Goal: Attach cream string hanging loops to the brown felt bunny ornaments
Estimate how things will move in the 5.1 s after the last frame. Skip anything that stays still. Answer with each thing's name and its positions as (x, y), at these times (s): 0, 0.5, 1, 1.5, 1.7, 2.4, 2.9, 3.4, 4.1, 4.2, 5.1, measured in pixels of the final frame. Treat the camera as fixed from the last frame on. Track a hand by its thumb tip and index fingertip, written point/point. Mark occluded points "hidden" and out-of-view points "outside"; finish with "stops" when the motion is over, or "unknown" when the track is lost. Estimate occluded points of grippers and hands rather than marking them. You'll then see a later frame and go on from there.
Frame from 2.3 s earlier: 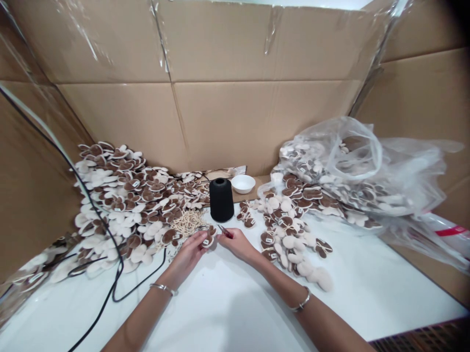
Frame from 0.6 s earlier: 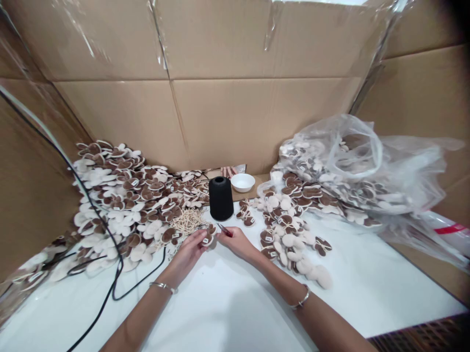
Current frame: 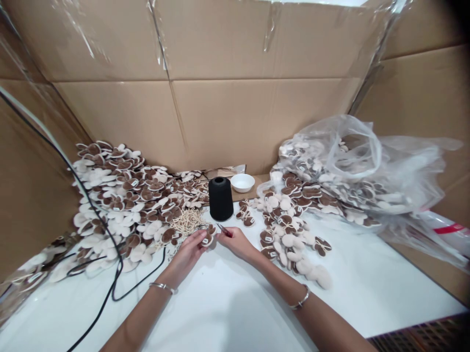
brown felt bunny ornament: (209, 235) (209, 233) (213, 234) (211, 243) (211, 244) (209, 243) (204, 234) stops
red-handled thread snips: (224, 230) (227, 229) (225, 232) (223, 235) (222, 237) (222, 236) (216, 247) (215, 254) stops
left hand: (206, 234)/(207, 231) (205, 232)/(205, 230) (209, 236)/(208, 235) (212, 246)/(211, 247) (212, 245)/(209, 252) (209, 242)/(203, 248) (205, 236)/(199, 239) (206, 237)/(204, 239) stops
right hand: (217, 235)/(223, 241) (218, 231)/(224, 239) (213, 236)/(216, 237) (214, 243)/(218, 245) (213, 244)/(218, 247) (213, 240)/(220, 244) (213, 235)/(210, 250) (211, 238)/(210, 253) (210, 237)/(212, 251) stops

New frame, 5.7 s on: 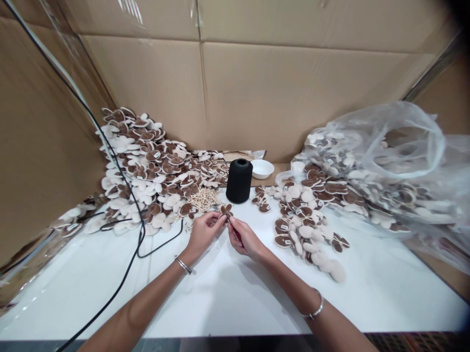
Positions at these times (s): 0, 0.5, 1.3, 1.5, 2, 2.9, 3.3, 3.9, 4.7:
left hand: (226, 218)/(225, 219) (224, 220)/(224, 224) (224, 221)/(221, 224) (223, 222)/(221, 225) (223, 223)/(225, 220) (225, 222)/(225, 229) stops

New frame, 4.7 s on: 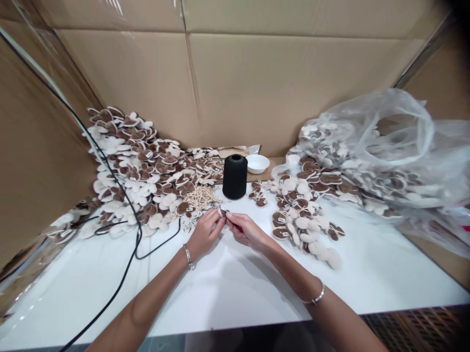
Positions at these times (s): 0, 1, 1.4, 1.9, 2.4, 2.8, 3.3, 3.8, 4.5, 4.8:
red-handled thread snips: (235, 225) (234, 226) (235, 227) (234, 227) (234, 227) (234, 226) (235, 219) (236, 211) (232, 221) (231, 224)
left hand: (224, 219)/(224, 226) (222, 216)/(222, 224) (222, 216)/(220, 225) (222, 215)/(219, 225) (222, 215)/(219, 224) (222, 215)/(220, 225) (226, 217)/(224, 225) (223, 214)/(222, 222) (216, 209)/(215, 218) (217, 210)/(214, 221)

